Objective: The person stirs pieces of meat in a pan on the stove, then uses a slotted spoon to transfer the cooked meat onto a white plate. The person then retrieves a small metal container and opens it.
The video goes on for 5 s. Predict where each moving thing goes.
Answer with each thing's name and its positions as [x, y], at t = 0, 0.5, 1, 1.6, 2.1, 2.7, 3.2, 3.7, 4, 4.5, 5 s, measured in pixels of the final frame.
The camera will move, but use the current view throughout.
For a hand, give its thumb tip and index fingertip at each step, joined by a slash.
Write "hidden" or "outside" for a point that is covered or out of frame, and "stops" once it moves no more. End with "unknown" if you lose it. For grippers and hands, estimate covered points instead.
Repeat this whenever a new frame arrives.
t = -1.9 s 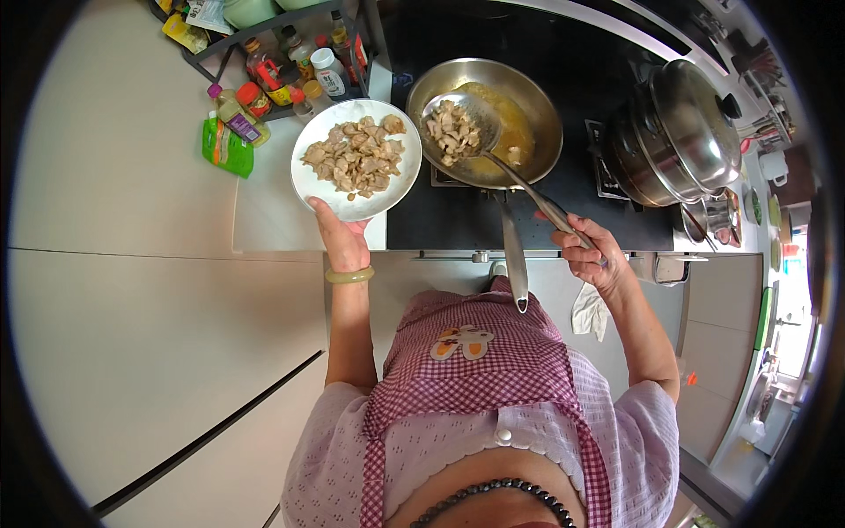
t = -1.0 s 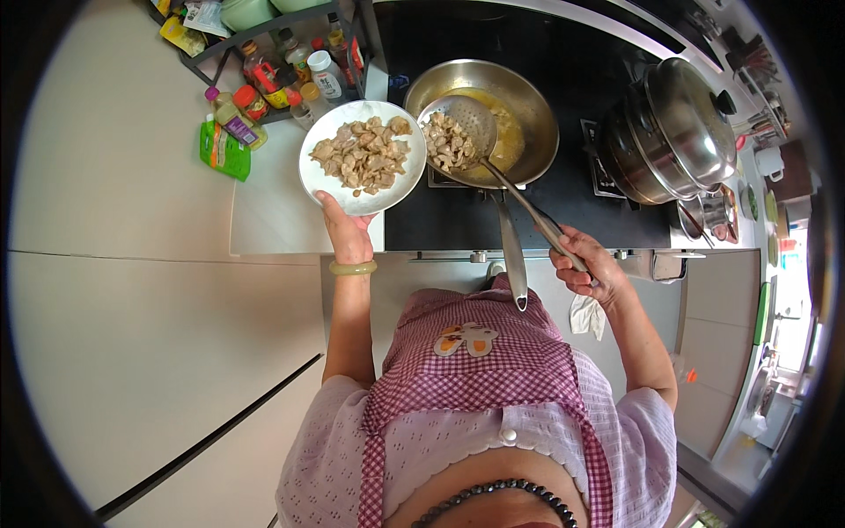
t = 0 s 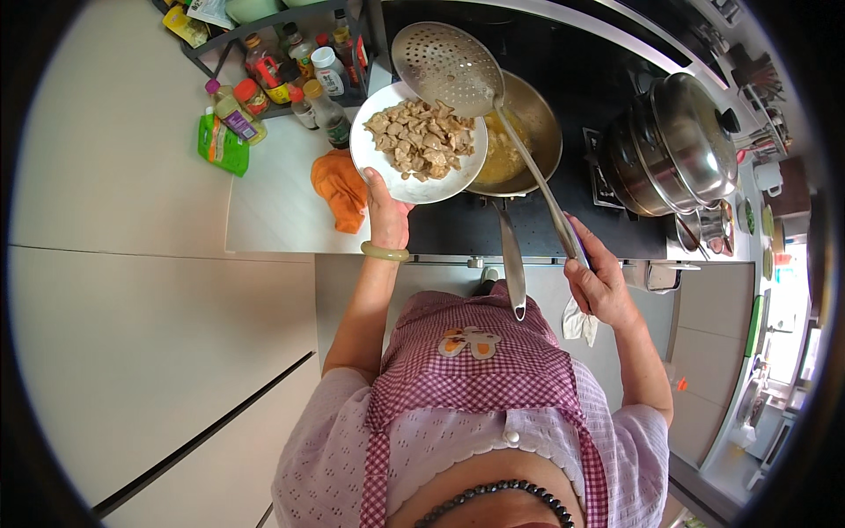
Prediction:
white plate of meat: [419, 143] [406, 145] [368, 163] [363, 166] [367, 171] [364, 173] [374, 167] [384, 160] [391, 156] [413, 148] [372, 164]
slotted spoon with purple handle: [504, 119] [549, 129] [504, 153] [533, 140] [542, 152] [498, 172] [502, 179] [510, 180] [516, 128] [506, 121] [546, 135]
left hand: [365, 170]/[385, 152] [351, 175]/[370, 158] [318, 200]/[334, 182] [313, 204]/[330, 184] [317, 208]/[334, 189] [316, 209]/[331, 191] unknown
right hand: [570, 264]/[567, 220] [597, 215]/[581, 197] [558, 222]/[546, 211] [598, 203]/[581, 195] [606, 211]/[597, 203] [575, 224]/[550, 222] [574, 240]/[556, 238] [585, 241]/[561, 235] [604, 247]/[579, 223] [589, 255]/[573, 220] [575, 205]/[573, 186]

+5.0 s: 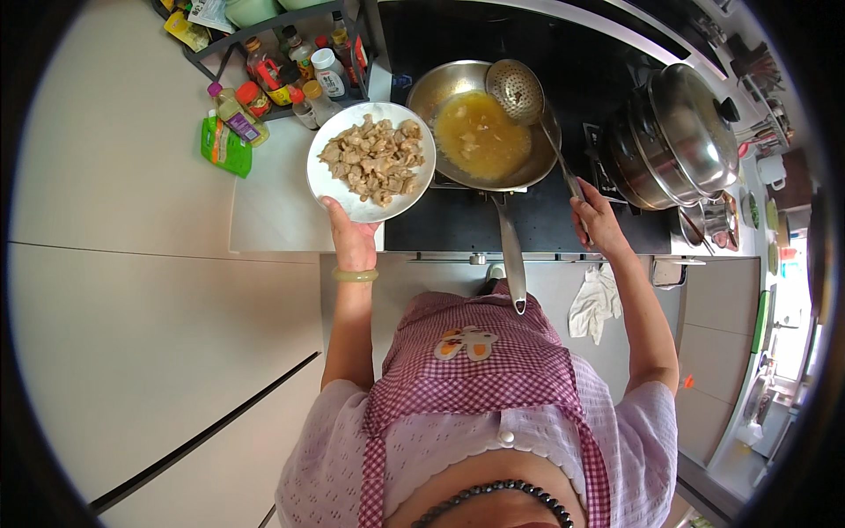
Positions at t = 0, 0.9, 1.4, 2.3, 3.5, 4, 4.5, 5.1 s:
white plate of meat: [371, 162] [358, 179] [361, 187] stops
slotted spoon with purple handle: [544, 129] [531, 134] [524, 168] [537, 131] [523, 122] [531, 119] [499, 166] [498, 174]
left hand: [324, 199]/[341, 181] [311, 217]/[327, 199] [315, 224]/[332, 205] [317, 222]/[335, 203] [319, 217]/[336, 199] unknown
right hand: [575, 198]/[573, 180] [597, 196]/[581, 186] [607, 215]/[591, 209] [603, 211]/[590, 203] [598, 213]/[580, 195] [603, 212]/[587, 194] [568, 244]/[551, 226] [569, 253]/[552, 236]

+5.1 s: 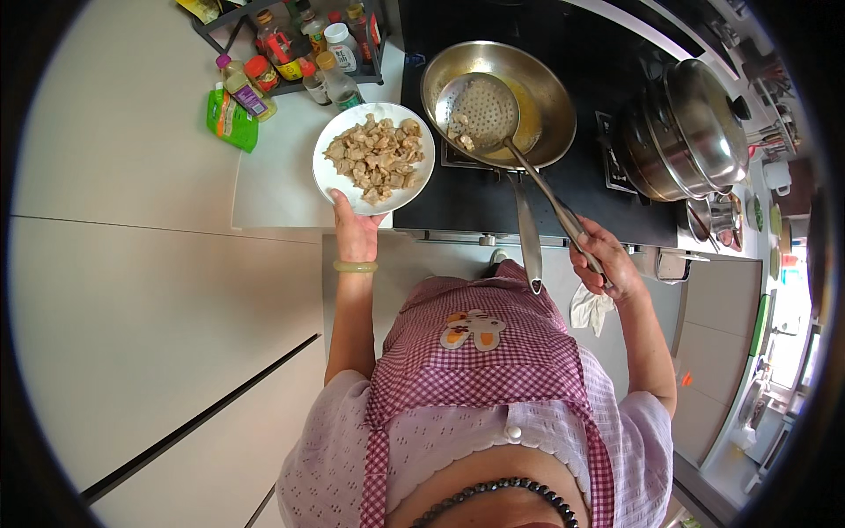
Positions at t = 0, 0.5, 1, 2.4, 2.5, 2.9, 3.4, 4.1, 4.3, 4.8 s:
white plate of meat: [373, 159] [372, 162] [332, 176] [298, 179] [298, 180] [296, 185] stops
slotted spoon with purple handle: [515, 150] [511, 134] [377, 145] [321, 151] [321, 151] [320, 163] [317, 163] [338, 175] [343, 172] [362, 183]
right hand: [585, 233]/[568, 216] [592, 233]/[573, 211] [491, 244]/[474, 198] [383, 199]/[373, 185] [383, 198]/[373, 187] [379, 208]/[369, 195] [394, 212]/[381, 179] [417, 207]/[413, 192] [423, 196]/[417, 184] [391, 257]/[387, 237]

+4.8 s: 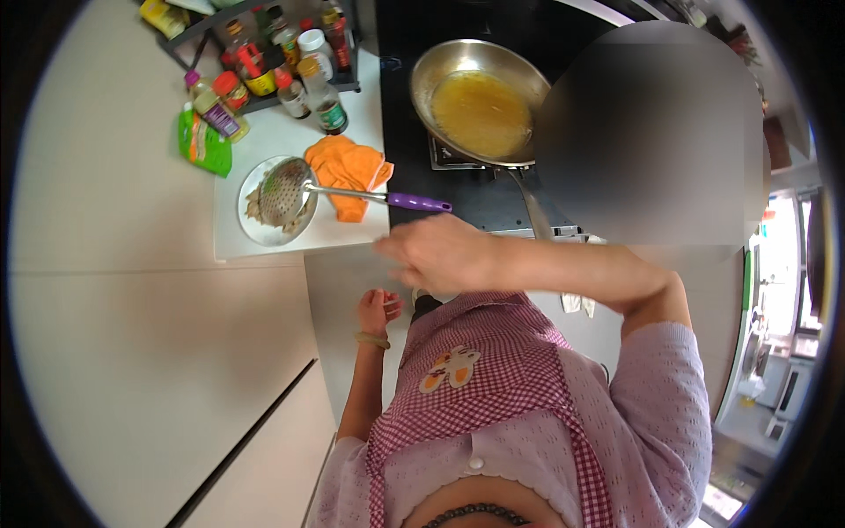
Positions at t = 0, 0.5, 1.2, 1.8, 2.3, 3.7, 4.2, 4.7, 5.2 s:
steel frying pan: [481, 103] [491, 102] [504, 103] [500, 103] [503, 98] [567, 118] stops
left hand: [378, 289]/[386, 292] [463, 243]/[477, 247] [546, 203]/[547, 214] [546, 206]/[542, 215] [537, 202]/[536, 212] [576, 264]/[574, 268] [622, 258]/[619, 262] [684, 208]/[682, 212] [666, 233]/[662, 236]
right hand: [406, 270]/[398, 250] [548, 227]/[522, 236] [543, 228]/[538, 235] [548, 229]/[539, 236] [538, 227]/[536, 235] [604, 325]/[602, 316] [701, 269]/[697, 262] [725, 171]/[721, 166] [652, 102]/[648, 91]

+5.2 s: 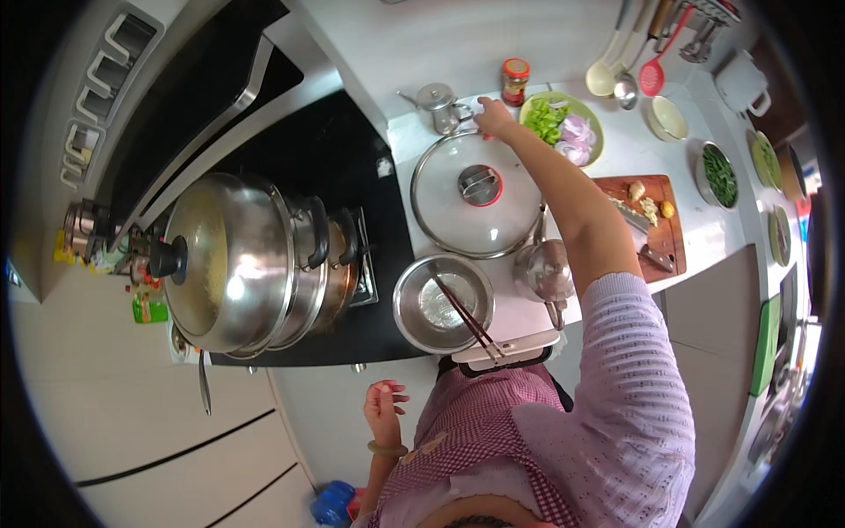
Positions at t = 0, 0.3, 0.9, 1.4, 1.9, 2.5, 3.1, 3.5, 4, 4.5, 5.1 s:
small steel oil pot: [441, 111] [439, 110] [476, 103] [641, 208] [662, 342] [652, 367] [651, 325] [540, 340] [473, 307] [480, 296] [483, 297]
small steel oil pot lid: [434, 96] [431, 97] [467, 89] [657, 211] [684, 347] [663, 370] [668, 327] [553, 350] [475, 332] [482, 334] [456, 332]
steel bowl with chopsticks: [444, 304] [444, 304] [443, 296] [438, 274] [617, 177] [639, 136] stops
left hand: [386, 383]/[395, 381] [417, 354]/[418, 350] [427, 329]/[426, 318] [414, 312]/[418, 299] [572, 195]/[579, 200] [621, 147]/[625, 158] [645, 152]/[638, 155] [416, 277]/[437, 276] [472, 313]/[464, 299] [475, 325]/[473, 322] [451, 332]/[439, 325]
right hand: [476, 120]/[474, 103] [456, 120]/[457, 118] [521, 102]/[526, 113] [677, 231]/[672, 250] [669, 371]/[664, 376] [647, 398]/[641, 408] [643, 364]/[635, 372] [561, 365]/[556, 375] [480, 329]/[479, 334] [469, 324]/[469, 318] [561, 307]/[571, 298]

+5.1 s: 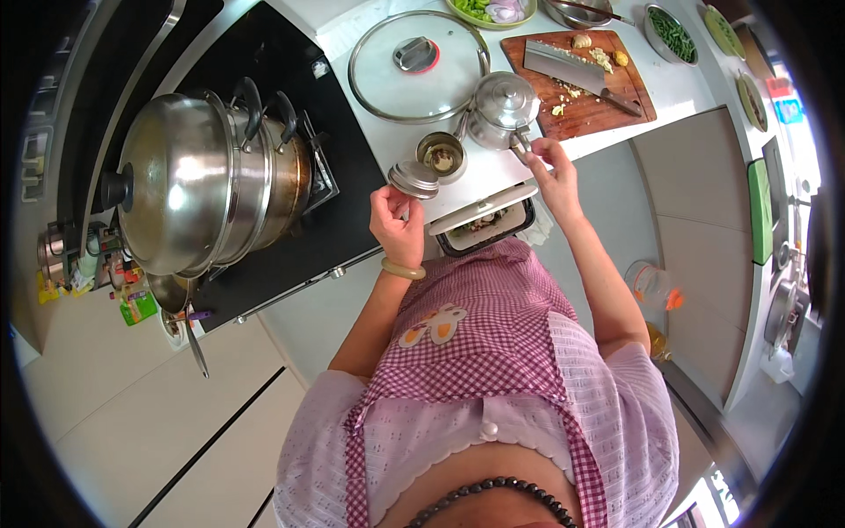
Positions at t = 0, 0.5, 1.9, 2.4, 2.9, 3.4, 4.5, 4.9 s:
small steel oil pot: [441, 157] [441, 157] [447, 173] [428, 188] [444, 204] [454, 222] [435, 167] [435, 167]
small steel oil pot lid: [413, 180] [409, 188] [447, 216] [419, 199] [438, 238] [450, 265] [413, 185] [396, 187]
left hand: [415, 199]/[401, 192] [413, 203]/[397, 197] [458, 241]/[450, 237] [412, 215]/[396, 197] [439, 266]/[441, 255] [451, 293]/[453, 279] [411, 204]/[407, 206] [399, 201]/[388, 199]
right hand: [529, 155]/[537, 146] [526, 144]/[521, 153] [480, 222]/[479, 217] [469, 225]/[470, 222] [487, 243]/[489, 241] [496, 259]/[498, 255] [544, 189]/[563, 174] [527, 147]/[521, 150]

